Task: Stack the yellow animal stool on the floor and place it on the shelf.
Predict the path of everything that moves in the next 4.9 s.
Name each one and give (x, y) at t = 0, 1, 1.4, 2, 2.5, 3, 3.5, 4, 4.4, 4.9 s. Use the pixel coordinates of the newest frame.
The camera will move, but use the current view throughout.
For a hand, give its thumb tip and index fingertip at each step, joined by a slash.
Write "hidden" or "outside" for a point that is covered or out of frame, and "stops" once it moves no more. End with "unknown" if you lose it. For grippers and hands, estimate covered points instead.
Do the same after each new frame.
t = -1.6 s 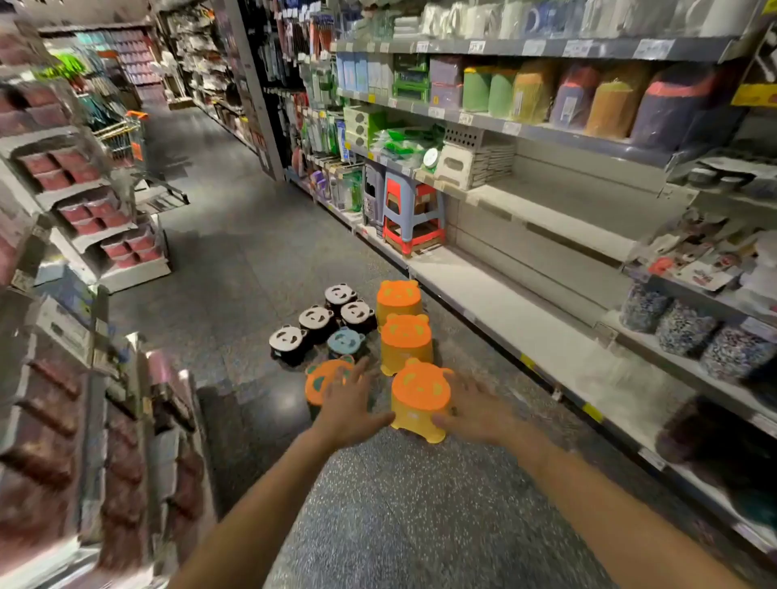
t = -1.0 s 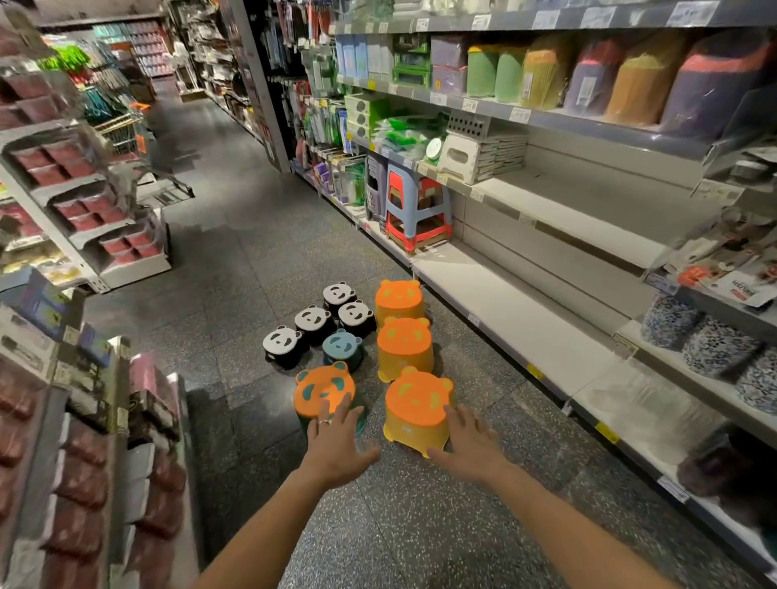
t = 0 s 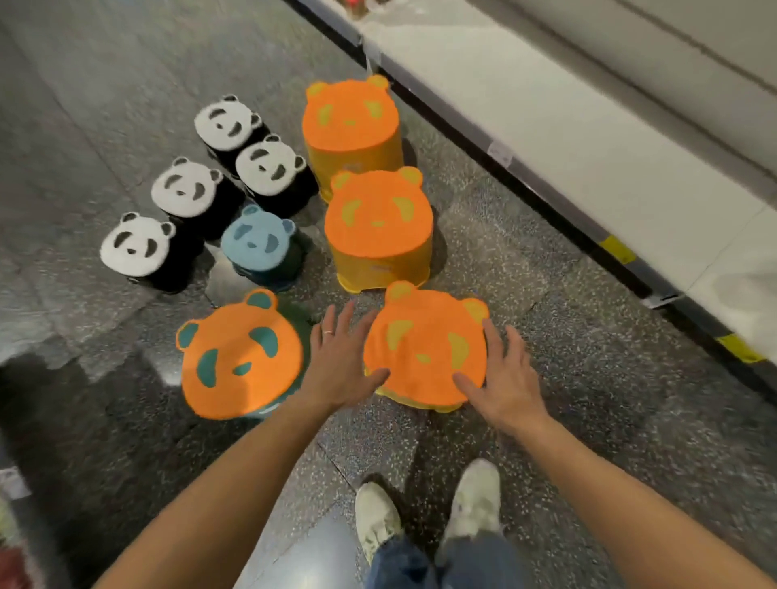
yellow animal stool with orange top: (426, 347) (430, 351) (420, 332) (202, 349) (237, 361) (257, 363) (263, 373) (256, 373) (263, 374) (262, 374)
left hand: (390, 371)/(372, 313) (419, 366)/(381, 307) (397, 353)/(341, 285) (153, 377)/(42, 326) (200, 370)/(140, 343) (211, 374)/(169, 350) (199, 376)/(192, 362) (207, 381)/(162, 355) (205, 395)/(176, 361) (205, 390)/(178, 361)
right hand: (453, 373)/(491, 318) (428, 363)/(475, 312) (399, 347)/(456, 267) (162, 361)/(191, 253) (214, 363)/(222, 285) (240, 349)/(267, 287) (259, 349)/(273, 305) (241, 359)/(262, 293) (258, 361)/(272, 297) (254, 354)/(268, 302)

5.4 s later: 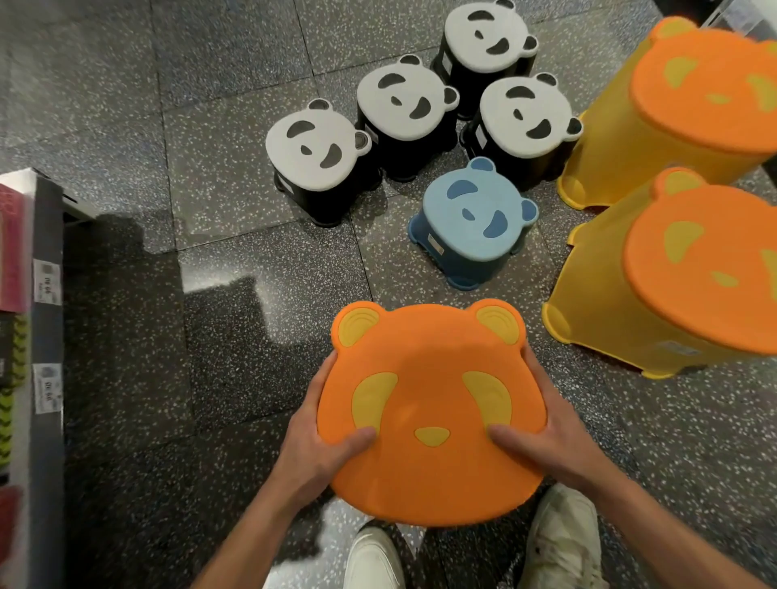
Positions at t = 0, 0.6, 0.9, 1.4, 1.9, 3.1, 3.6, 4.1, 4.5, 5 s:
yellow animal stool with orange top: (431, 413) (558, 339) outside outside outside outside outside outside outside outside
left hand: (378, 431)/(335, 348) (457, 364)/(381, 218) outside outside outside outside/(748, 140) unknown
right hand: (492, 426)/(526, 334) (694, 384)/(758, 224) unknown

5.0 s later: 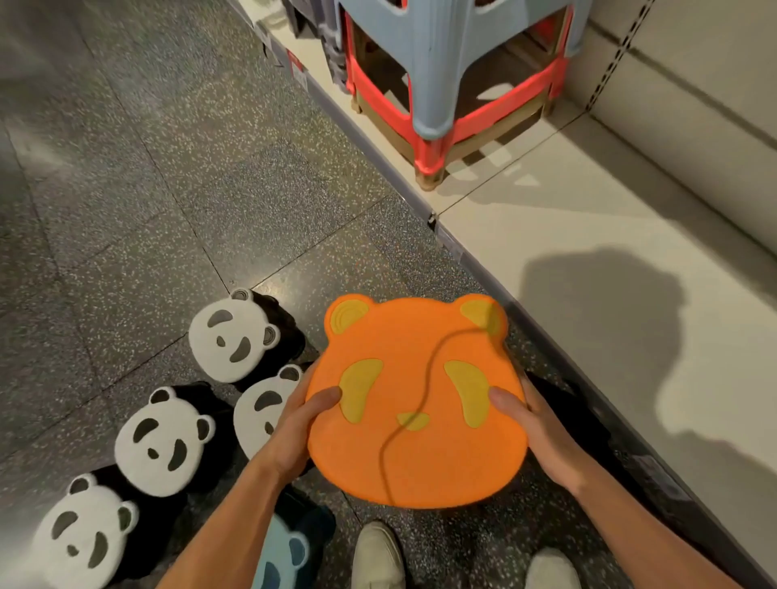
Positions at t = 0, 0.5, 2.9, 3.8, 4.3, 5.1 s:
yellow animal stool with orange top: (415, 401) (414, 402) hidden hidden (432, 531) (429, 546)
green animal stool with orange top: hidden hidden hidden hidden (419, 453) (412, 475)
yellow animal stool with orange top: hidden hidden hidden hidden (413, 434) (406, 455)
yellow animal stool with orange top: hidden hidden hidden hidden (397, 468) (386, 498)
left hand: (348, 390)/(340, 357) (329, 382)/(348, 374) unknown
right hand: (487, 390)/(491, 350) (499, 403)/(486, 368) unknown

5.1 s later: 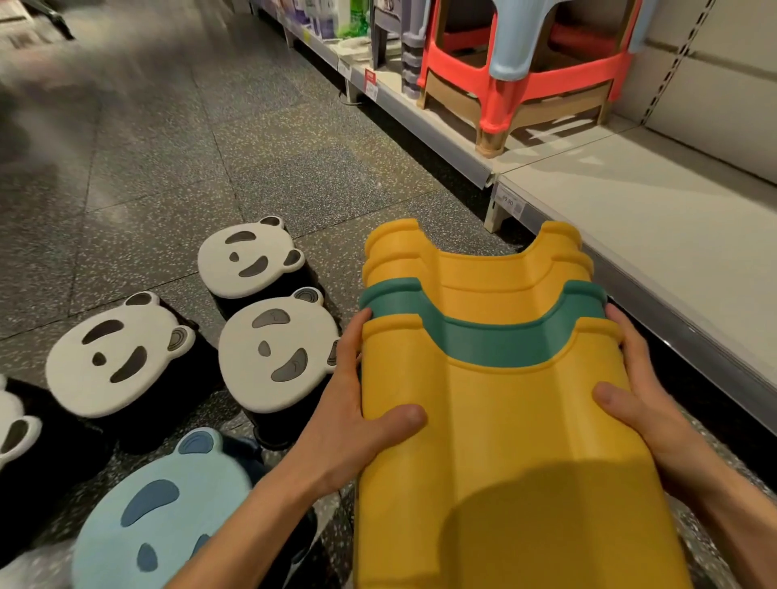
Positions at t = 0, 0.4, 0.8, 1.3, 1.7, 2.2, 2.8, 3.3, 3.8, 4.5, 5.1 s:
yellow animal stool with orange top: (510, 468) (509, 457) (540, 429) outside outside outside outside outside outside outside outside
green animal stool with orange top: (488, 340) (497, 334) (568, 288) outside outside outside outside outside outside outside outside
yellow animal stool with orange top: (482, 304) (493, 298) (574, 245) outside outside outside outside outside outside outside outside
yellow animal stool with orange top: (477, 268) (491, 261) (583, 200) outside hidden outside outside outside outside outside outside
left hand: (428, 407)/(370, 300) (429, 403)/(373, 295) (451, 358)/(396, 245) (704, 74)/outside outside outside outside outside (741, 185)/(696, 66) (706, 150)/(675, 50) (700, 157)/(720, 70)
right hand: (594, 392)/(607, 300) (590, 392)/(612, 303) (622, 362)/(662, 271) outside outside outside outside outside outside outside outside

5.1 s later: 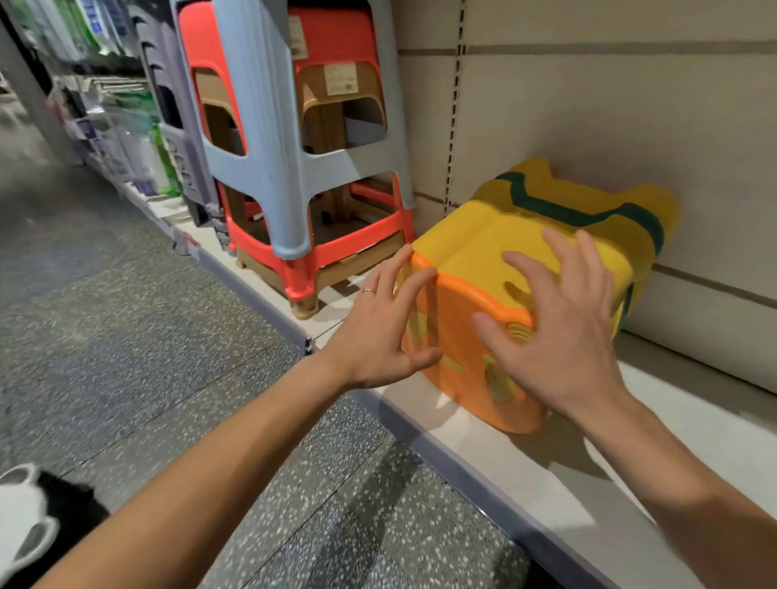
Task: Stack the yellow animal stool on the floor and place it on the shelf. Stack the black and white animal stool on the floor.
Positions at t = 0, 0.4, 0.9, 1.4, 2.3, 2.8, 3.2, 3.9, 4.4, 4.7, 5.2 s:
left hand: (441, 354)/(432, 273) (196, 509)/(182, 404) outside outside outside outside outside outside outside outside outside
right hand: (477, 315)/(503, 260) (231, 510)/(269, 415) outside outside outside/(113, 567) outside outside outside outside outside outside

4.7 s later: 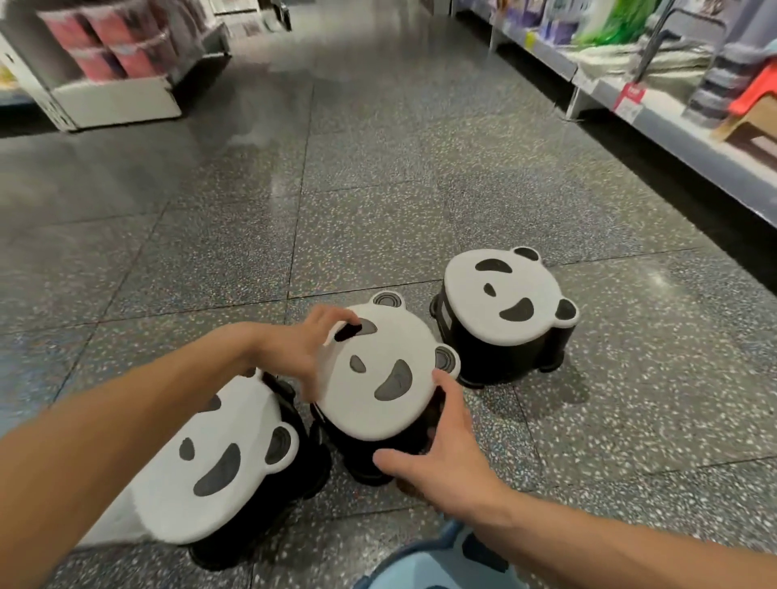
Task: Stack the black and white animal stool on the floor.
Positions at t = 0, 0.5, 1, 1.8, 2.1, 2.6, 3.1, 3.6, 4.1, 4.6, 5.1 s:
black and white panda stool: (379, 380) (375, 380) (395, 395) (388, 353) (266, 332) (185, 426) (198, 444) (325, 404) (416, 377) stops
black and white panda stool: hidden hidden (384, 465) (385, 440) (280, 446) hidden hidden hidden hidden hidden hidden
black and white panda stool: (221, 468) (221, 468) (221, 468) (221, 468) (221, 468) (221, 468) (203, 540) (332, 488) (418, 449) stops
black and white panda stool: (504, 312) (504, 312) (504, 312) (504, 312) (504, 312) (504, 312) (504, 312) (504, 312) (504, 312) (519, 297) (548, 289)
left hand: (314, 400)/(352, 325) (353, 357)/(357, 316) (345, 428)/(357, 331) (325, 414)/(338, 292) (167, 421)/(207, 244) (51, 465)/(176, 328) (86, 467)/(184, 369) (284, 484)/(278, 371) (386, 342)/(357, 286) (505, 282)/(491, 248) (506, 318)/(521, 254)
right hand: (378, 463)/(426, 366) (353, 448)/(460, 354) (396, 471)/(460, 341) (400, 434)/(469, 302) (239, 461)/(377, 267) outside/(273, 397) outside/(207, 442) (356, 474)/(364, 360) (503, 339)/(514, 302) (491, 316)/(556, 289) (535, 324)/(587, 261)

